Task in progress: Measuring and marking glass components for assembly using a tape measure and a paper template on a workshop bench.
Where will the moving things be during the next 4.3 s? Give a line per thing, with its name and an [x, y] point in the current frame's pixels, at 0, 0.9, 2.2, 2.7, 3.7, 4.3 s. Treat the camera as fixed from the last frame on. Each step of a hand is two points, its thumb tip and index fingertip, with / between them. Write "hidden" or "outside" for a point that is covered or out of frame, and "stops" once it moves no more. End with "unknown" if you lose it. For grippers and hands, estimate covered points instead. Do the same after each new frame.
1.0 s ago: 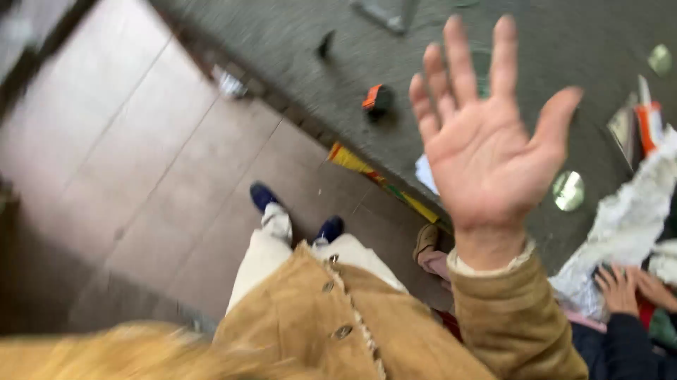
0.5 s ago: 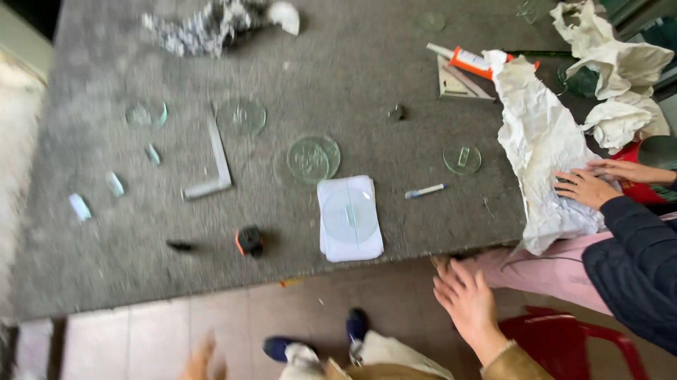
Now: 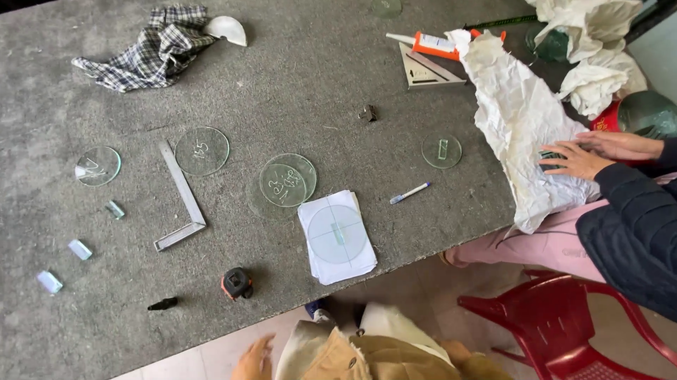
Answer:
left hand: [273, 341]/[280, 325] [315, 258]/[305, 245] [414, 233]/[410, 224] [427, 251]/[430, 252] [436, 236]/[428, 265] [434, 242]/[427, 252]
right hand: [432, 335]/[435, 347] [366, 228]/[364, 223] [493, 78]/[372, 60] [534, 86]/[383, 60] [590, 106]/[415, 52] [653, 168]/[468, 56]

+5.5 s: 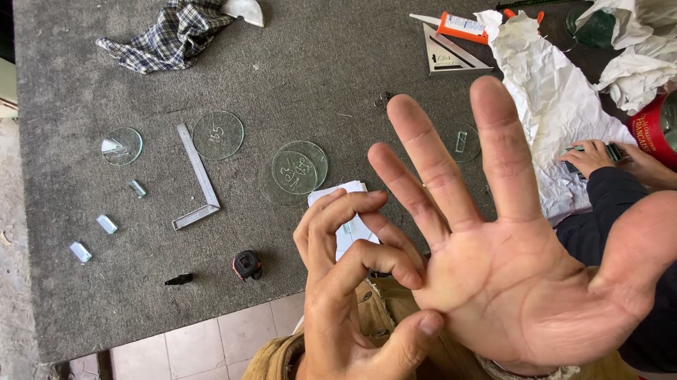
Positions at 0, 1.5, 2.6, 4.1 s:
left hand: [439, 321]/[414, 283] [298, 288]/[352, 263] [431, 304]/[421, 263] [437, 314]/[440, 278]
right hand: [667, 213]/[484, 90] [554, 160]/[535, 81] [665, 189]/[495, 77] [639, 169]/[467, 89]

